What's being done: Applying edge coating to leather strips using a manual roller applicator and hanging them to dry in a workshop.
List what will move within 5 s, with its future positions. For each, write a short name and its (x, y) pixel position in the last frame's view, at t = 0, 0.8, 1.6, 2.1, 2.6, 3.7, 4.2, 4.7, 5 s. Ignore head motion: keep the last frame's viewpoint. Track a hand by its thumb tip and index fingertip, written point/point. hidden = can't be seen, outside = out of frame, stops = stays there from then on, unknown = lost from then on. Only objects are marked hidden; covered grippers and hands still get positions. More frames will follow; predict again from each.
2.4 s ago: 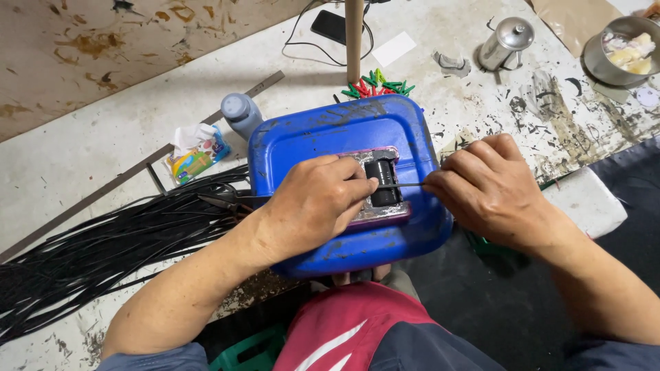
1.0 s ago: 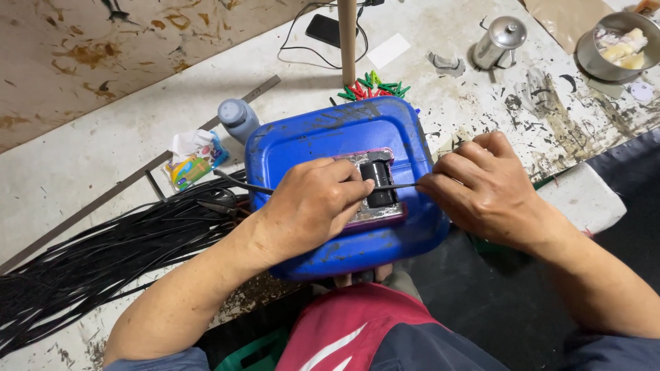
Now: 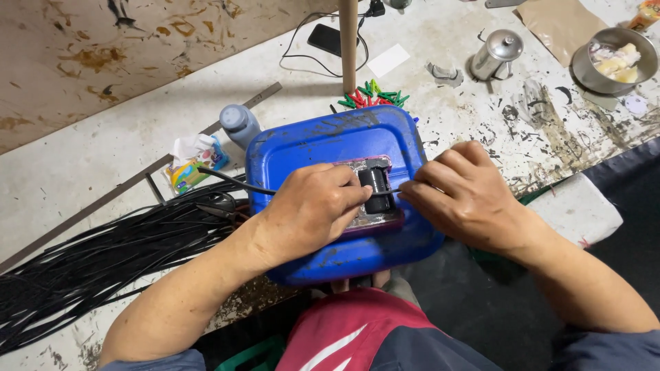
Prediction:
black leather strip: (385, 193) (404, 190) (381, 194) (405, 192) (409, 192) (409, 191) (383, 194) (404, 190) (408, 190)
left hand: (362, 205)/(370, 194) (360, 203)/(369, 195) (360, 204)/(369, 196) (362, 203)/(369, 195) (364, 205)/(370, 195) (363, 202)/(368, 195) (362, 198)/(358, 205) (362, 198)/(359, 203) (360, 202)/(369, 195)
right hand: (397, 191)/(405, 189) (437, 186)/(447, 183) (387, 188)/(399, 188) (429, 190)/(438, 187) (422, 194)/(431, 186) (437, 189)/(447, 190) (392, 187)/(401, 187) (424, 183)/(433, 184) (432, 185)/(439, 185)

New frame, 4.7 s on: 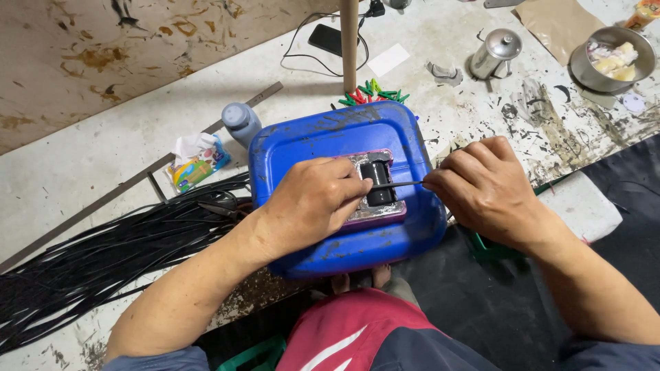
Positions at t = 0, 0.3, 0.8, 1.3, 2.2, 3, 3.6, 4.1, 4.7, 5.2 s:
black leather strip: (404, 183) (408, 184) (411, 184) (419, 183) (439, 194) (425, 238) (442, 280) (421, 319) (385, 342) outside
left hand: (363, 192)/(360, 197) (361, 196)/(370, 189) (367, 194)/(374, 188) (369, 196)/(371, 190) (415, 215)/(404, 219) (397, 228)/(393, 227) (425, 280)/(429, 291) (423, 348)/(419, 361) outside outside
right hand: (424, 177)/(433, 178) (432, 179)/(438, 179) (438, 179)/(444, 180) (448, 179)/(454, 179) (467, 203)/(488, 211) (452, 259)/(458, 268) (454, 299)/(459, 300) (408, 323)/(435, 319) (384, 326)/(401, 320) (346, 338)/(357, 343)

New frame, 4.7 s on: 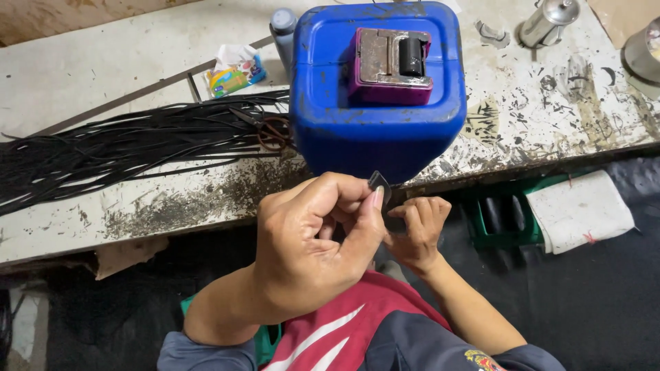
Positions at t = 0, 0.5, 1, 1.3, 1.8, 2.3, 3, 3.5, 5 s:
black leather strip: (384, 193) (323, 217) (267, 235) (228, 246) (185, 259) (210, 256) (231, 254) (228, 258) outside
left hand: (378, 196)/(368, 213) (279, 242)/(271, 256) (152, 277)/(149, 294) (41, 308)/(39, 330) outside (25, 369)/outside outside outside outside
right hand: (381, 214)/(397, 216) (344, 225)/(352, 231) (308, 231)/(323, 245) (285, 232)/(306, 249) (257, 250)/(275, 257) (272, 245)/(278, 248) (287, 246)/(295, 246) (286, 252)/(287, 252) (178, 274)/(178, 278)

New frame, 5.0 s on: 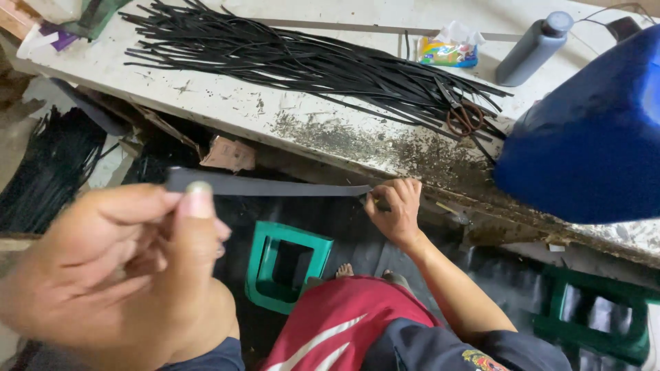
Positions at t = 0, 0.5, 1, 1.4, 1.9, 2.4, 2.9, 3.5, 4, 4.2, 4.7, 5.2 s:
black leather strip: (284, 189) (227, 240) (251, 220) (247, 209) (227, 205) (232, 208) (228, 194) (210, 174) (193, 153) (181, 150) (169, 147) (173, 140)
teal plastic stool: (287, 268) (287, 268) (287, 268) (287, 268) (287, 268) (285, 267) (290, 256) (292, 252) (271, 227) stops
left hand: (204, 185)/(196, 206) (42, 320)/(51, 331) (177, 313)/(182, 317) (228, 297)/(233, 297) (260, 303)/(265, 302) (289, 319)/(288, 309) (310, 289)/(310, 291) (336, 228)/(330, 229) (315, 218)/(316, 225) (258, 183)/(256, 176) (157, 185)/(183, 175) (141, 173)/(154, 172)
right hand: (371, 191)/(375, 194) (326, 175)/(330, 179) (265, 160)/(272, 157) (228, 159)/(232, 156) (221, 172)/(229, 170) (226, 181)/(236, 177) (224, 166)/(228, 167) (205, 146)/(215, 143) (192, 123)/(201, 120) (182, 122)/(192, 122) (179, 111)/(184, 116) (199, 122)/(204, 119)

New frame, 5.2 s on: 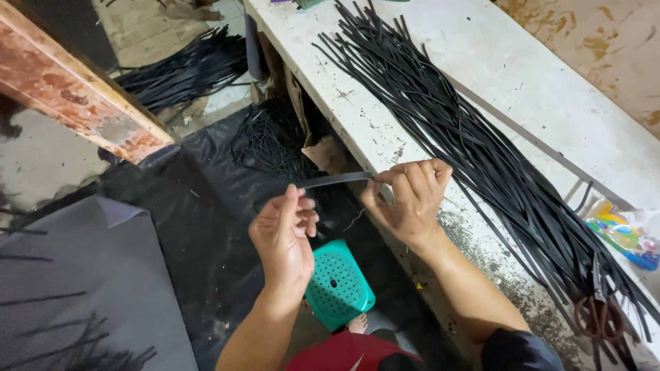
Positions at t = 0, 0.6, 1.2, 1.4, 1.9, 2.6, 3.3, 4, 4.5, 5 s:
black leather strip: (338, 179) (346, 164) (334, 115) (330, 102) outside hidden hidden hidden outside hidden
left hand: (293, 190)/(302, 193) (335, 165)/(340, 176) (354, 118)/(361, 131) (354, 102)/(359, 111) outside unknown
right hand: (373, 180)/(379, 181) (375, 180)/(384, 183) (368, 143)/(379, 148) (366, 131)/(376, 135) outside/(399, 17) outside unknown

